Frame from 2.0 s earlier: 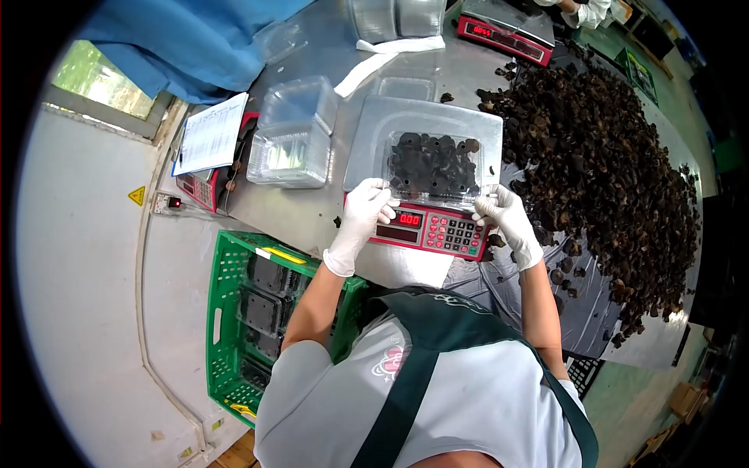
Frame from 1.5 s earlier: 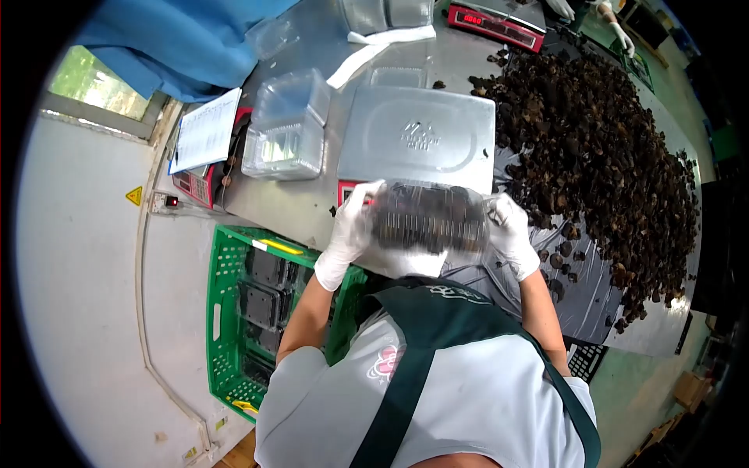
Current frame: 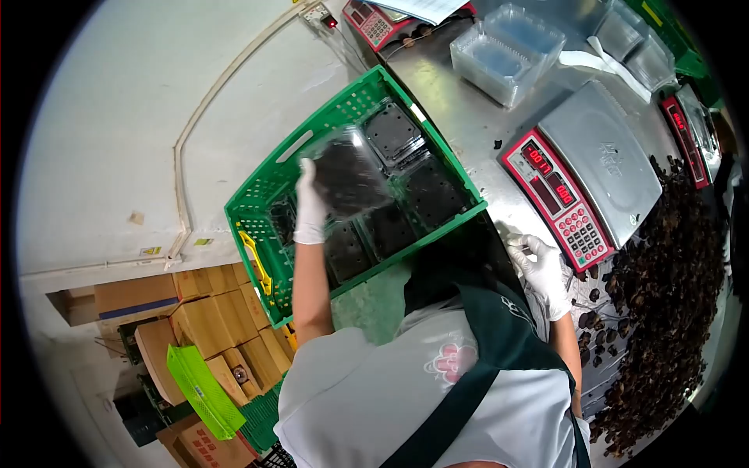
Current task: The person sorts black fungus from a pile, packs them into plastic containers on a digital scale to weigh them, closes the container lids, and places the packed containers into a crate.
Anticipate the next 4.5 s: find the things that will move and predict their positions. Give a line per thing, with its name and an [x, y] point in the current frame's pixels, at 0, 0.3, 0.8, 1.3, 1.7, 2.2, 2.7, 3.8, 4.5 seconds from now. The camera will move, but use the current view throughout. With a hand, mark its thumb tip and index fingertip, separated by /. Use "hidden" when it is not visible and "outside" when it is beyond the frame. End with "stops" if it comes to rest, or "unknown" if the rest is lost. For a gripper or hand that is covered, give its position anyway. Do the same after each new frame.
clear plastic clamshell container of black fungus: [348, 174] [310, 195] [317, 199] hidden hidden hidden hidden hidden hidden
clear plastic clamshell container: [506, 53] [506, 53] [506, 53] [511, 53] [549, 10] [611, 140] [606, 145] stops
left hand: [305, 162]/[332, 155] [303, 174]/[282, 186] [444, 79]/[447, 65] [480, 68]/[480, 65] [558, 63]/[558, 56] [617, 224]/[623, 198] [573, 360]/[608, 335] [678, 297]/[694, 276] [638, 319]/[653, 312]
right hand: [510, 253]/[513, 245] [517, 256]/[518, 253] [545, 267]/[541, 269] [566, 294]/[565, 294] [569, 304]/[566, 304] [581, 349]/[577, 348] [576, 367]/[600, 371] [681, 333]/[691, 336] [646, 342]/[660, 343]

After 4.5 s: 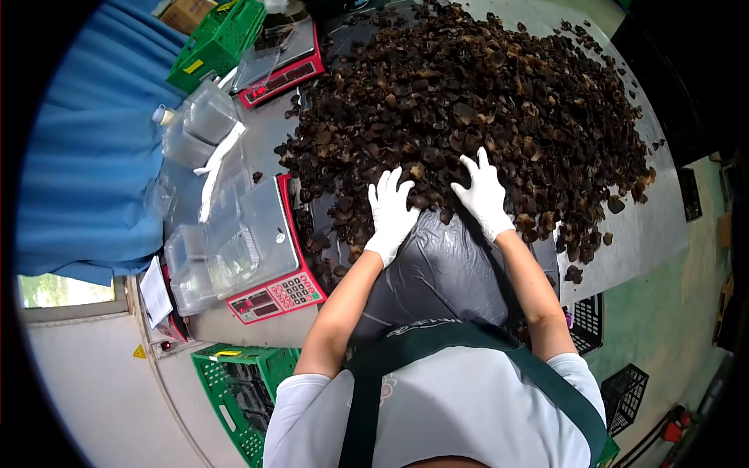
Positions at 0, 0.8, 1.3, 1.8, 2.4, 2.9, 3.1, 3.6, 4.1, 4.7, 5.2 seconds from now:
left hand: [416, 205]/[410, 181] [391, 221]/[379, 193] [393, 234]/[379, 211] [394, 235]/[381, 211] [396, 225]/[385, 204] [367, 230]/[353, 213] [375, 225]/[369, 216] [394, 215]/[386, 211] [402, 248]/[403, 243] [420, 234]/[405, 200] [408, 301]/[411, 296]
right hand: [455, 188]/[463, 158] [461, 193]/[465, 167] [451, 236]/[456, 218] [436, 227]/[438, 224] [504, 267]/[508, 259] [442, 232]/[444, 229] [494, 297]/[508, 297] [471, 272]/[472, 263] [417, 239]/[414, 225] [440, 223]/[451, 199] [461, 307]/[466, 298]

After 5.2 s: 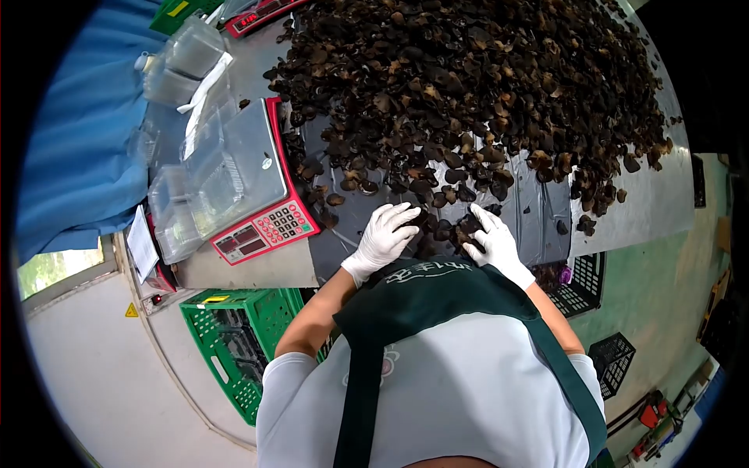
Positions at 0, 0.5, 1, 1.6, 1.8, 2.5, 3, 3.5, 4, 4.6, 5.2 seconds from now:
handful of black fungus: [442, 232] [451, 229] [451, 229] [457, 226] [463, 199] [434, 219] [440, 225] [462, 234] [437, 213] [204, 175] [216, 191]
left hand: [409, 234]/[414, 229] [430, 214]/[425, 184] [387, 254]/[394, 215] [417, 251]/[436, 226] [437, 214]/[460, 193] [411, 237]/[394, 188] [414, 255]/[419, 214] [454, 240]/[484, 214] [429, 214]/[443, 199] [209, 171]/[199, 160] [252, 180]/[236, 160]
right hand: [468, 245]/[474, 236] [459, 193]/[469, 166] [492, 239]/[503, 212] [471, 255]/[484, 208] [463, 224]/[485, 177] [471, 202]/[484, 166] [467, 240]/[472, 212] [467, 239]/[478, 207] [473, 241]/[491, 206] [473, 178]/[487, 148] [452, 185]/[457, 176]

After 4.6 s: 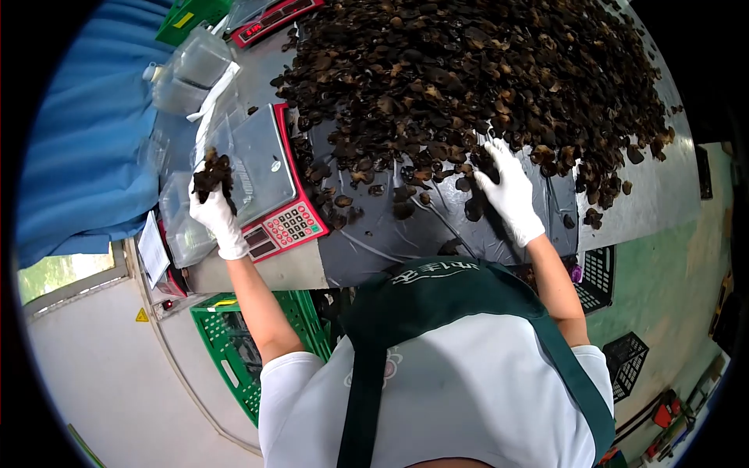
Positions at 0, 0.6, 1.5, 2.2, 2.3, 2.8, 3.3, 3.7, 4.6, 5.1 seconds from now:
handful of black fungus: [214, 177] [225, 190] [225, 190] [225, 190] [225, 190] [225, 190] [225, 190] [225, 190] [225, 190] hidden
handful of black fungus: hidden hidden [441, 205] [434, 207] [433, 211] [443, 212] [393, 196] [404, 189] [205, 211] [202, 210]
left hand: [219, 173]/[209, 163] [261, 181]/[246, 161] [416, 197]/[416, 181] [415, 205]/[415, 198] [416, 219]/[416, 209] [435, 230]/[441, 205] [381, 182]/[393, 176] [385, 173]/[409, 165] [188, 213]/[194, 198] [244, 166]/[224, 155]
right hand: [477, 174]/[488, 144] [457, 183]/[462, 173] [477, 224]/[474, 206] [474, 211]/[478, 186] [470, 205]/[474, 178] [475, 184]/[479, 172] [456, 171]/[457, 164] [426, 178]/[428, 170] [448, 191]/[451, 169] [447, 195]/[445, 179]

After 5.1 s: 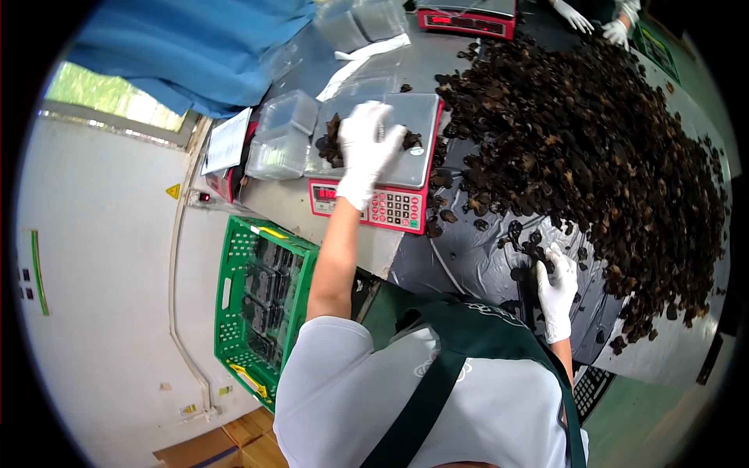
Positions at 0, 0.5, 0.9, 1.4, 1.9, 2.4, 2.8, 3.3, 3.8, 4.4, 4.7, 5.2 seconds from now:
clear plastic clamshell container: [346, 135] [346, 135] [353, 136] [359, 135] [368, 136] [380, 136] [383, 141] [397, 142] stops
small bunch of black fungus: hidden hidden hidden [500, 160] [523, 217] [429, 158] [349, 140] hidden hidden hidden hidden hidden
left hand: [399, 133]/[387, 111] [395, 135]/[401, 126] [342, 137]/[332, 129] [352, 138]/[335, 125] [350, 147]/[341, 134] [340, 152]/[338, 140] [311, 138]/[312, 130] [300, 115]/[305, 112] [311, 106]/[322, 103] [309, 110]/[315, 106] [311, 108]/[317, 104] [297, 111]/[302, 109]
right hand: [541, 265]/[549, 252] [537, 264]/[541, 252] [532, 246]/[536, 235] [498, 167]/[501, 142] [524, 202]/[529, 196] [435, 144]/[429, 130] [347, 130]/[347, 115] [427, 127]/[430, 115] [422, 135]/[427, 121] [367, 126]/[370, 124] [353, 135]/[359, 124] [511, 138]/[521, 130]

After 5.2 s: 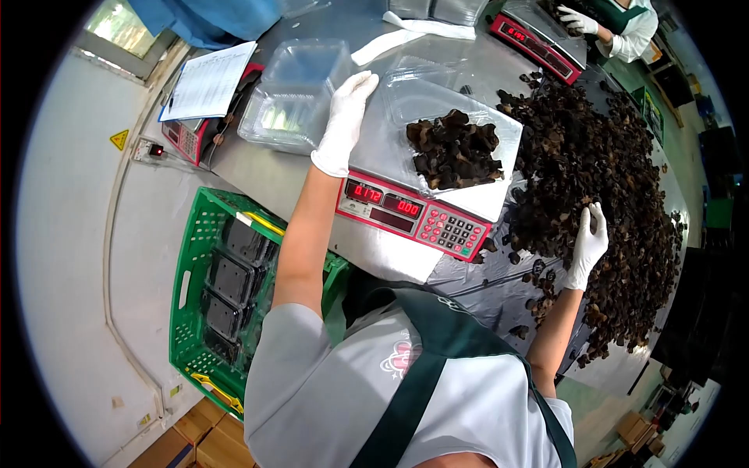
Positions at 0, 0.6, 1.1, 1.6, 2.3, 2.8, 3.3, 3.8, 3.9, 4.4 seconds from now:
clear plastic clamshell container: [451, 146] [450, 146] [462, 149] [464, 161] [442, 251] [404, 285] [362, 299] [222, 338] [208, 354] [213, 346]
left hand: [377, 77]/[371, 73] [390, 75]/[390, 72] [423, 165]/[422, 149] [421, 191]/[419, 187] [408, 220]/[402, 197] [349, 242]/[342, 234] [310, 277]/[323, 240] [200, 346]/[207, 326] [189, 361]/[194, 341] [191, 308]/[185, 312]
right hand: [585, 207]/[590, 201] [551, 191]/[555, 183] [540, 163]/[540, 152] [510, 189]/[511, 175] [504, 236]/[509, 235] [478, 256]/[476, 260] [408, 290]/[408, 283] [372, 306]/[369, 298] [374, 305]/[372, 298] [393, 298]/[398, 293]

